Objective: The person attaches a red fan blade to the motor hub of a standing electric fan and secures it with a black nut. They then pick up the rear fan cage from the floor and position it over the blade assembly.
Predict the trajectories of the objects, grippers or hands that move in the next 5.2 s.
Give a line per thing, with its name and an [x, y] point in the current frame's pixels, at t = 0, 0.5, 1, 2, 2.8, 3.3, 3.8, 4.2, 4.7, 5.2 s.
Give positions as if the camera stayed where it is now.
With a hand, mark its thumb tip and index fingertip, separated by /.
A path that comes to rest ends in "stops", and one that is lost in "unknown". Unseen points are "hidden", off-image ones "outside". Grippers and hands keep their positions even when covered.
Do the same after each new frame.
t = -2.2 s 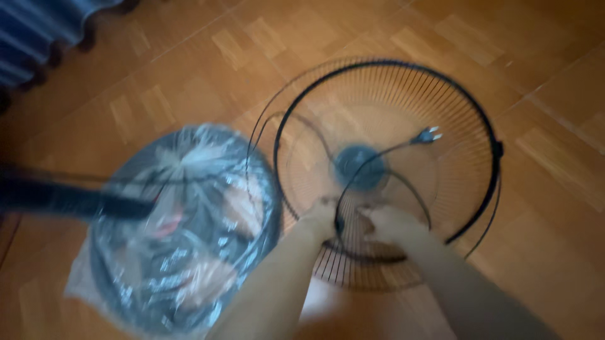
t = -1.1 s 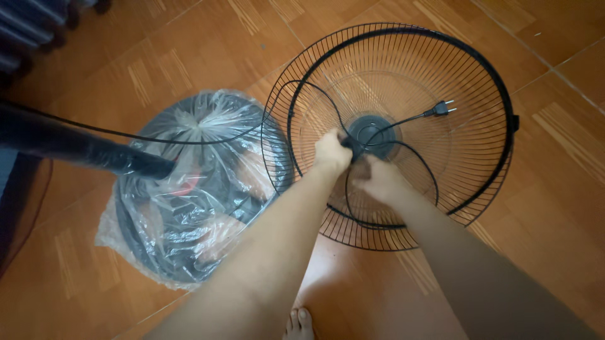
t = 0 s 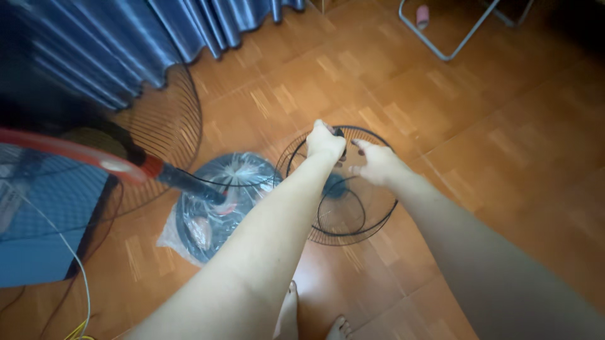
black round fan blade nut: [338, 135] [357, 110] [339, 73] [197, 89] [151, 151] [156, 154] [146, 151] [148, 158] [159, 154] [164, 156]
left hand: [339, 138]/[331, 132] [355, 110]/[340, 106] [350, 70]/[332, 69] [92, 14]/[116, 19] outside outside outside outside outside outside
right hand: [350, 170]/[355, 138] [352, 136]/[358, 99] [344, 94]/[347, 74] [191, 93]/[205, 94] [131, 160]/[164, 154] [130, 168]/[172, 139] [119, 164]/[159, 139] [125, 170]/[167, 145] [137, 159]/[182, 148] [147, 160]/[185, 152]

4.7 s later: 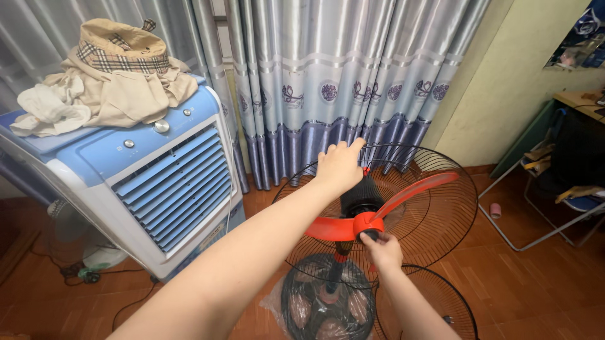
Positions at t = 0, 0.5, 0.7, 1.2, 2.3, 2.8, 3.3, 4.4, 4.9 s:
right hand: [363, 236]/[380, 236] [368, 238]/[382, 239] [370, 239]/[373, 243] [377, 238]/[374, 245] [384, 239]/[373, 238] [370, 239]/[370, 240] [370, 236]/[372, 247] [387, 240]/[360, 247] [373, 239]/[372, 237]

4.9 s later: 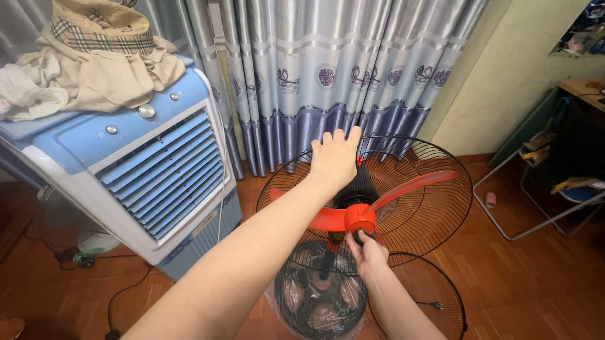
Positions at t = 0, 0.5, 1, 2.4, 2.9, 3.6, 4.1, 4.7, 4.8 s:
black round fan blade nut: [360, 236] [364, 224] [359, 224] [365, 229] [359, 231] stops
right hand: [362, 229]/[362, 227] [369, 230]/[364, 228] [364, 224]/[363, 229] [371, 225]/[363, 232] [371, 232]/[349, 237] [365, 228]/[366, 235] stops

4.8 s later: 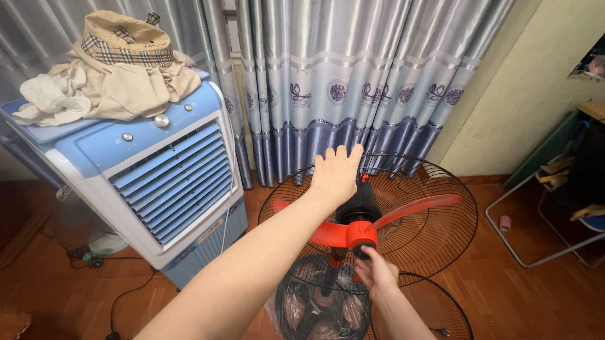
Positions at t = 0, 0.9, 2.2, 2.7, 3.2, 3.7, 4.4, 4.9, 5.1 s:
right hand: [364, 249]/[366, 256] [377, 248]/[355, 258] [374, 248]/[366, 249] [373, 246]/[362, 250] [372, 249]/[353, 252] [375, 243]/[351, 251] [372, 243]/[359, 248] [373, 247]/[358, 244] [372, 248]/[351, 249]

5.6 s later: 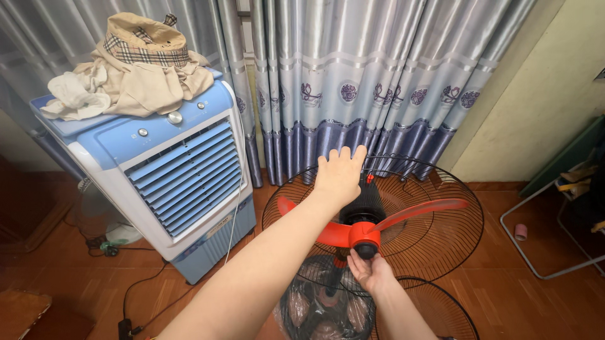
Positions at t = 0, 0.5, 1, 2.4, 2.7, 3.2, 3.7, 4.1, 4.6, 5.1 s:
left hand: [349, 183]/[359, 153] [349, 183]/[360, 153] [350, 182]/[361, 150] [348, 175]/[358, 148] [346, 170]/[355, 148] [348, 173]/[357, 152] [347, 171]/[358, 150] [351, 178]/[359, 151] stops
right hand: [377, 253]/[363, 249] [374, 245]/[357, 245] [374, 250]/[357, 251] [372, 251]/[351, 249] [371, 251]/[348, 257] [366, 239]/[350, 236] [366, 241]/[354, 246] [371, 243]/[365, 247] [371, 241]/[363, 242] [378, 242]/[366, 240]

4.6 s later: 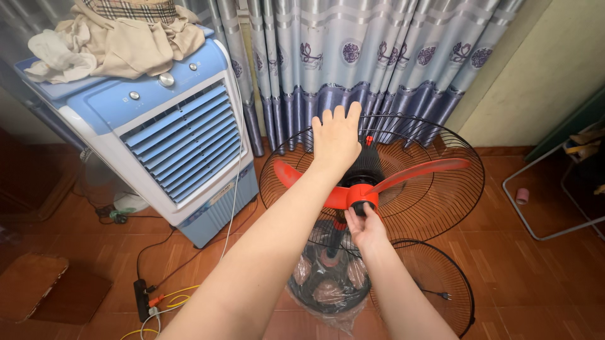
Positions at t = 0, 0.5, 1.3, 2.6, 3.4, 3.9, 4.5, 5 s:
black round fan blade nut: [362, 208] [364, 209] [364, 209] [364, 228] [365, 219] [363, 221] stops
left hand: [344, 137]/[353, 109] [343, 136]/[352, 109] [343, 135]/[352, 107] [342, 132]/[351, 108] stops
right hand: [367, 203]/[360, 204] [374, 204]/[362, 203] [374, 202]/[361, 206] [366, 214]/[361, 213] [365, 206]/[358, 209] [365, 207]/[359, 210] [375, 213]/[365, 213] [377, 219]/[363, 217]

